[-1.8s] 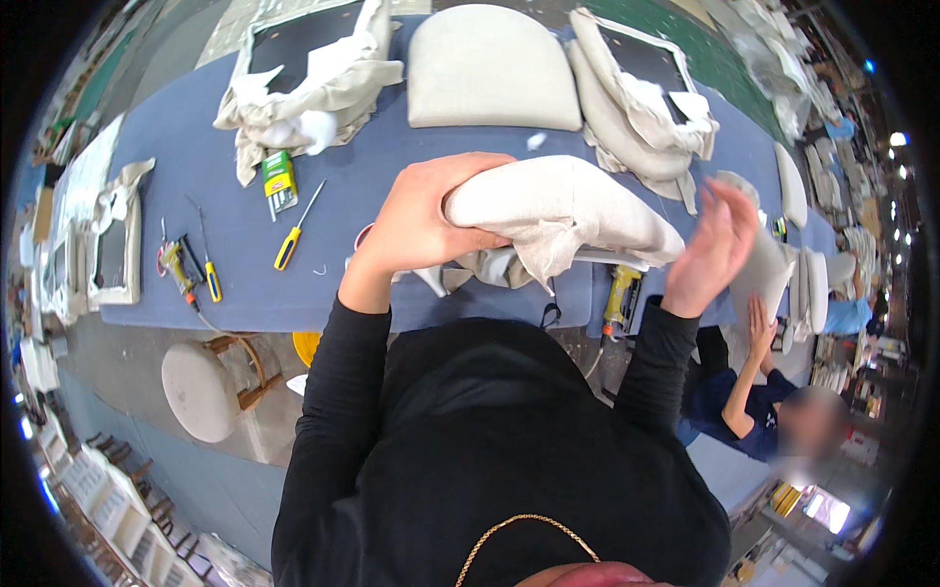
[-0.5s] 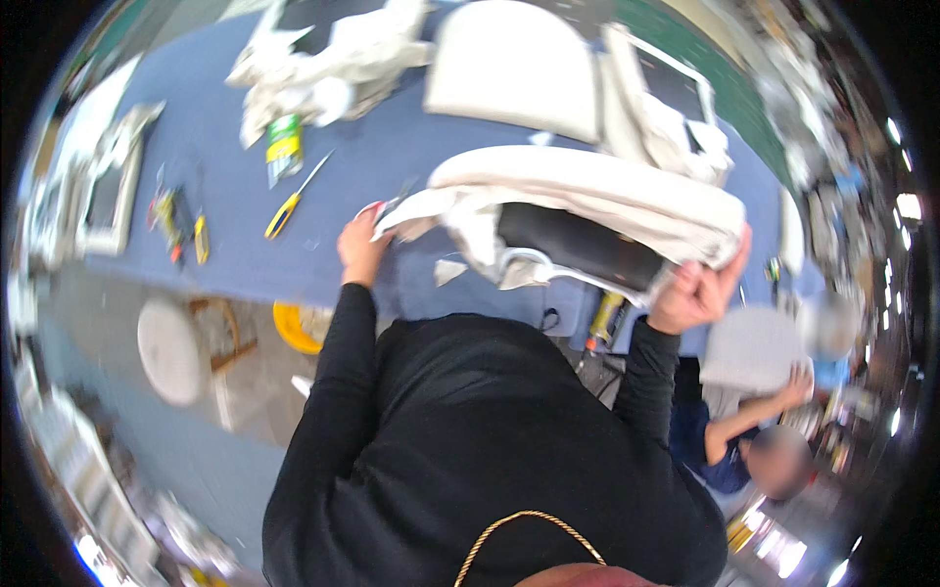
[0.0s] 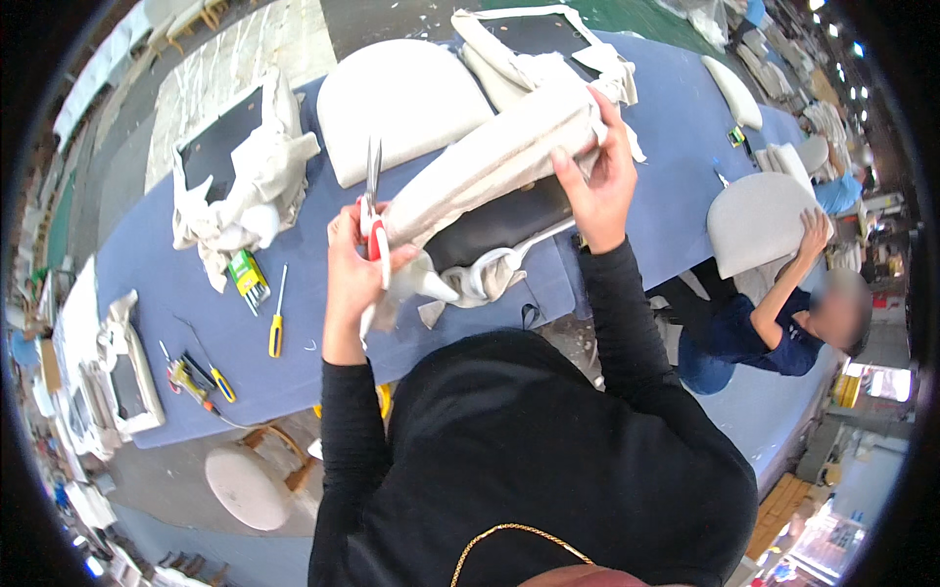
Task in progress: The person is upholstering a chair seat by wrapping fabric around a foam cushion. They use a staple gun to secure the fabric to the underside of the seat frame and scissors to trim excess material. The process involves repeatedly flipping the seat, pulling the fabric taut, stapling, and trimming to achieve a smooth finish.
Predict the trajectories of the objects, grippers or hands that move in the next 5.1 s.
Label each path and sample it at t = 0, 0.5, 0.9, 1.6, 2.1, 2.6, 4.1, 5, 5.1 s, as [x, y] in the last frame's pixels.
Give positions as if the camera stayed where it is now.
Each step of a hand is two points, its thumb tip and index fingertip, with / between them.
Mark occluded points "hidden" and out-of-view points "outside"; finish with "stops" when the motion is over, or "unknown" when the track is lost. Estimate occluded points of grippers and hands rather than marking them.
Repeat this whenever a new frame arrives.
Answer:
chair seat with loose cream fabric: [492, 198] [463, 191] [489, 199] [519, 213] [464, 232] [470, 228] [497, 222] [488, 226] [473, 240]
red and white scissors: [374, 220] [354, 219] [400, 311] [380, 357] [523, 283] [535, 280] [534, 291] [340, 299] [327, 265]
left hand: [409, 246]/[379, 214] [409, 235]/[373, 220] [444, 297]/[406, 279] [462, 341]/[431, 335] [555, 306]/[547, 297] [552, 304]/[544, 299] [546, 310]/[533, 308] [383, 295]/[368, 307] [344, 279]/[329, 285]
right hand: [550, 153]/[574, 146] [494, 113]/[508, 89] [526, 145]/[536, 132] [577, 143]/[573, 96] [517, 138]/[492, 123] [542, 163]/[521, 146] [564, 221]/[540, 185] [591, 225]/[565, 217] [595, 203]/[561, 200]

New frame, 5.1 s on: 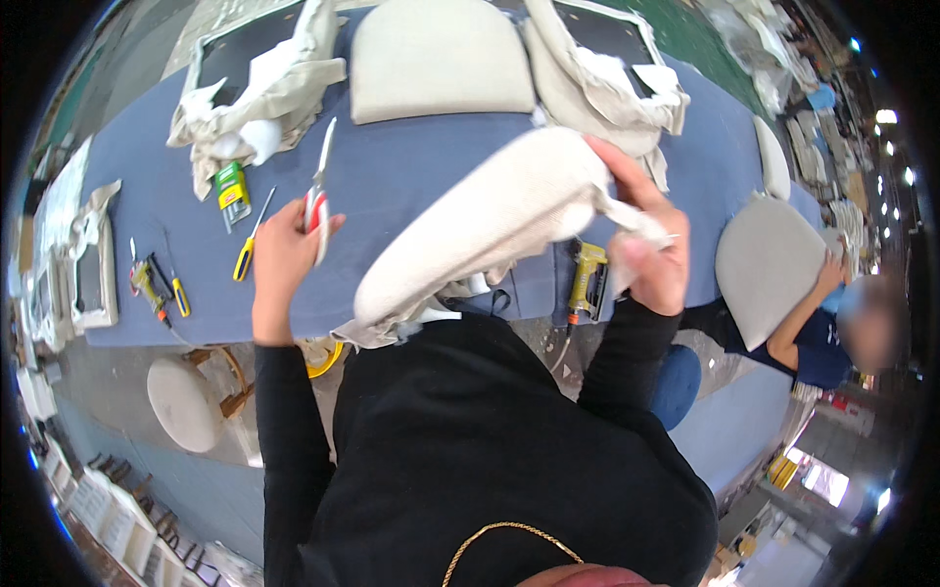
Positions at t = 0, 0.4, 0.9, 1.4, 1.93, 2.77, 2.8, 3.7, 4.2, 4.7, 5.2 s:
chair seat with loose cream fabric: [485, 227] [390, 264] [335, 293] [357, 250] [413, 151] [373, 179] [373, 181] [411, 190] [408, 195] [412, 189] [399, 188]
red and white scissors: [317, 198] [353, 171] [353, 171] [353, 171] [353, 171] [353, 171] [353, 171] [353, 171] hidden hidden hidden
small cream fabric scrap: hidden [616, 155] [395, 211] [248, 324] [260, 329] stops
left hand: [330, 220]/[312, 222] [475, 273]/[468, 218] [260, 353]/[251, 309] [254, 347]/[235, 340] [449, 143]/[427, 137] [412, 153]/[385, 161] [412, 156]/[386, 165] [398, 142]/[383, 148] [398, 140]/[380, 135] [396, 135]/[375, 138] [368, 145]/[353, 160]
right hand: [632, 236]/[594, 217] [603, 171]/[579, 161] [412, 207]/[402, 182] [424, 171]/[422, 99] [461, 91]/[427, 70] [420, 115]/[397, 97] [425, 114]/[394, 89] [419, 127]/[409, 56] [419, 111]/[409, 47] [397, 124]/[383, 97] [375, 125]/[375, 55]

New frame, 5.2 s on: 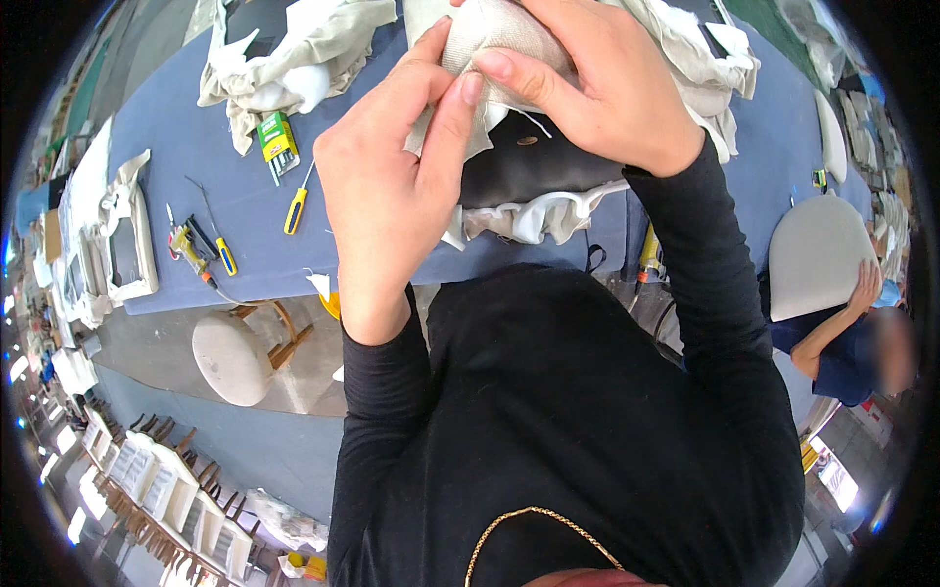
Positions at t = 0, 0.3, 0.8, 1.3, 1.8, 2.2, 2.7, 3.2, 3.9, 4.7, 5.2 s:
chair seat with loose cream fabric: [514, 139] [518, 148] [484, 149] [501, 153] [576, 118] [568, 97] [504, 128] [493, 144] [474, 158] [561, 133] [450, 134]
yellow pneumatic staple gun: [651, 252] [651, 252] [651, 252] [655, 219] [668, 280] [654, 259] [655, 227] [674, 210] stops
left hand: [472, 86]/[450, 103] [480, 91]/[441, 96] [344, 113]/[318, 77] [397, 100]/[352, 63] [521, 112]/[479, 38] [510, 116]/[474, 38] [451, 138]/[399, 89] [478, 233]/[473, 194] [382, 144]/[352, 120] [468, 78]/[475, 88] [406, 80]/[371, 31]
right hand: [491, 62]/outside [504, 72]/outside [634, 176]/[658, 158] [656, 201]/[641, 199] [593, 230]/[562, 197] [590, 222]/[541, 202] [639, 219]/[632, 236] [643, 210]/[667, 200] [586, 181]/[556, 185] [618, 127]/[621, 62] [641, 210]/[668, 199]

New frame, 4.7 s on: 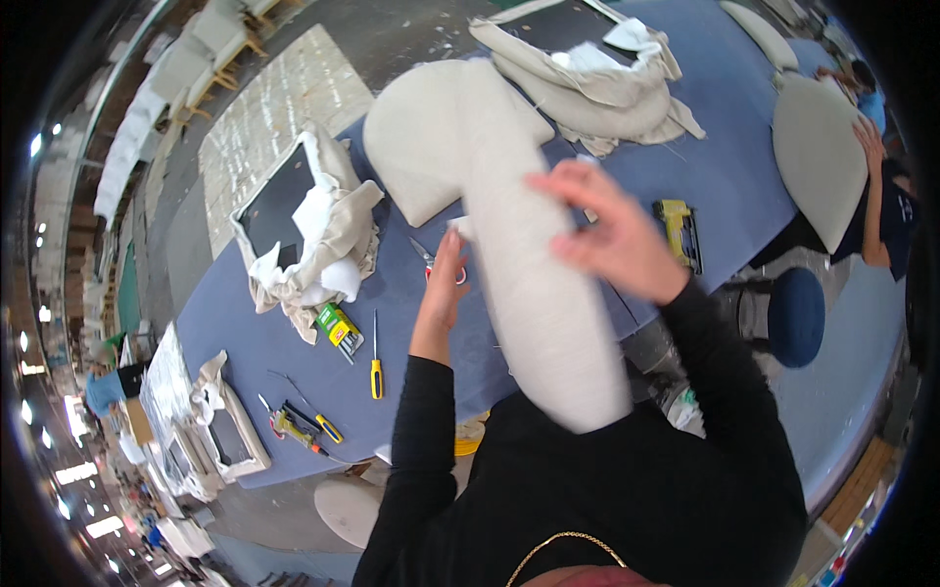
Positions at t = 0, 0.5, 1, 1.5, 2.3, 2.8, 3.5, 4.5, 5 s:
chair seat with loose cream fabric: [536, 249] [452, 303] [476, 292] [491, 294] [524, 292] [498, 284] [504, 280] [534, 288] [497, 280]
yellow pneumatic staple gun: [677, 235] [677, 228] [647, 265] [621, 304] [640, 271] [652, 264] [665, 256] [649, 251] [645, 225]
left hand: [453, 236]/[467, 233] [402, 284]/[363, 250] [429, 192]/[467, 189] [497, 190]/[526, 203] [543, 206]/[544, 142] [495, 150]/[498, 168] [511, 143]/[505, 178] [550, 204]/[553, 118] [496, 145]/[475, 165]
right hand: [555, 241]/[532, 184] [659, 244]/[675, 219] [622, 288]/[619, 243] [596, 314]/[601, 270] [602, 293]/[614, 212] [617, 279]/[621, 216] [623, 271]/[631, 205] [599, 277]/[618, 201] [606, 239]/[614, 188]

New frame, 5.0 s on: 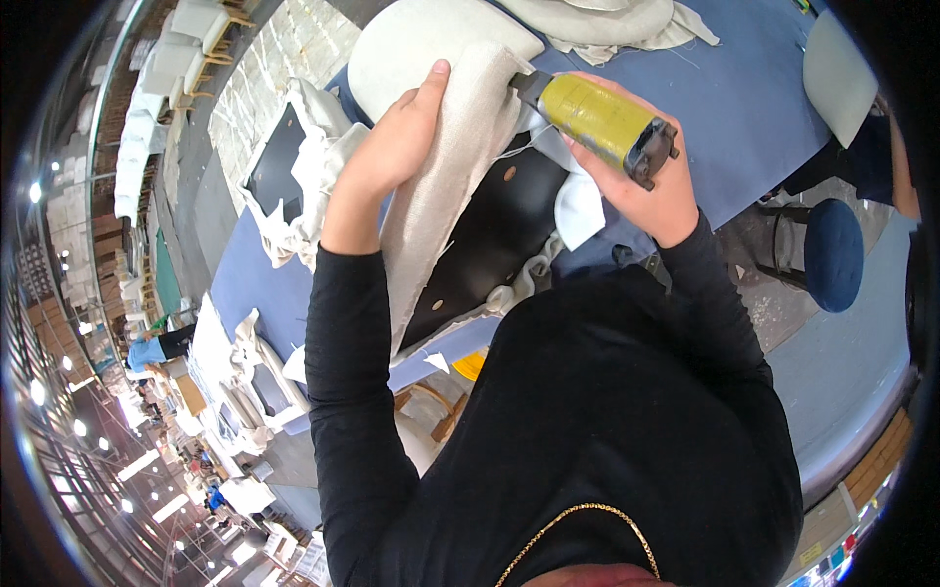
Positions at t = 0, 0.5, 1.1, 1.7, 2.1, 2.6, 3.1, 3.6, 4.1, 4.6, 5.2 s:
chair seat with loose cream fabric: [470, 205] [493, 210] [498, 214] [476, 207] [484, 209] [485, 209] [471, 209] [472, 212] [470, 214] [435, 256] [459, 260]
yellow pneumatic staple gun: [599, 125] [612, 118] [606, 144] [600, 129] [594, 136] [564, 166] [567, 142] [544, 172] [559, 179] [695, 166] [704, 183]
left hand: [435, 68]/[435, 91] [506, 104]/[499, 24] [501, 131]/[501, 29] [446, 80]/[448, 76] [496, 122]/[497, 39] [481, 140]/[491, 44] [486, 131]/[468, 57] [468, 154]/[466, 56] [466, 176]/[438, 67] [417, 271]/[353, 245] [216, 189]/[241, 123]
right hand: [572, 148]/[569, 88] [583, 146]/[581, 86] [579, 181]/[569, 106] [573, 153]/[578, 93] [568, 162]/[564, 96] [555, 205]/[536, 122] [550, 165]/[541, 102] [549, 197]/[524, 126] [550, 204]/[533, 141] [655, 156]/[662, 122] [469, 75]/[459, 101]

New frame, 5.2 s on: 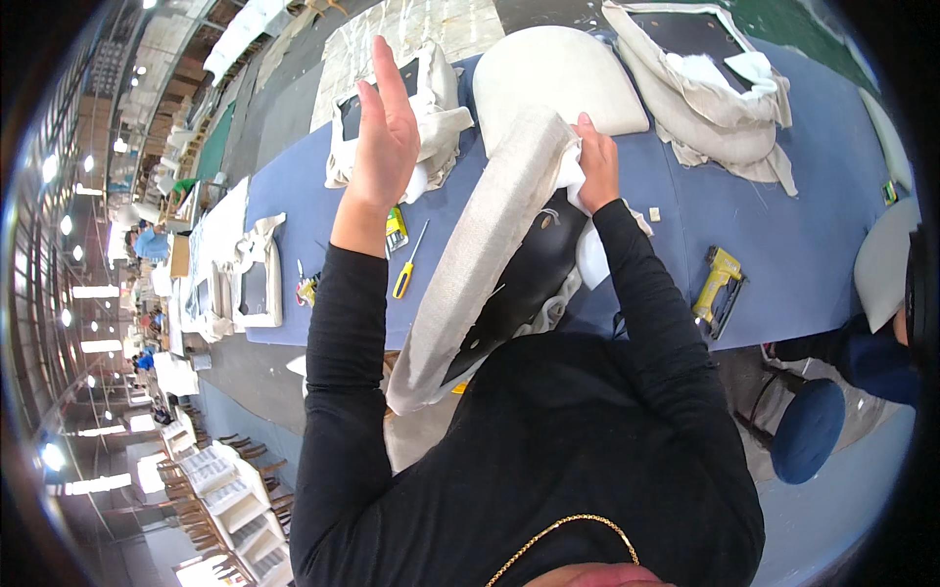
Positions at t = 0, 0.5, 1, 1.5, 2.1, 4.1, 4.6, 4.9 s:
chair seat with loose cream fabric: [492, 257] [571, 207] [642, 127] [623, 130] [616, 128] [635, 136] [629, 151] [627, 152]
yellow pneumatic staple gun: [718, 291] [718, 291] [727, 283] [682, 268] [570, 233] [588, 228] [592, 225] [597, 227]
left hand: [355, 80]/[394, 47] [509, 276]/[512, 184] [614, 143]/[617, 64] [599, 121]/[600, 49] [532, 123]/[542, 142] [510, 109]/[527, 116] [547, 173]/[569, 108] [538, 178]/[544, 110]
right hand: [581, 117]/[561, 133] [698, 129]/[670, 125] [710, 301]/[723, 292] [680, 258]/[691, 252] [557, 252]/[578, 195] [574, 244]/[590, 192] [574, 238]/[589, 198] [577, 240]/[601, 188]

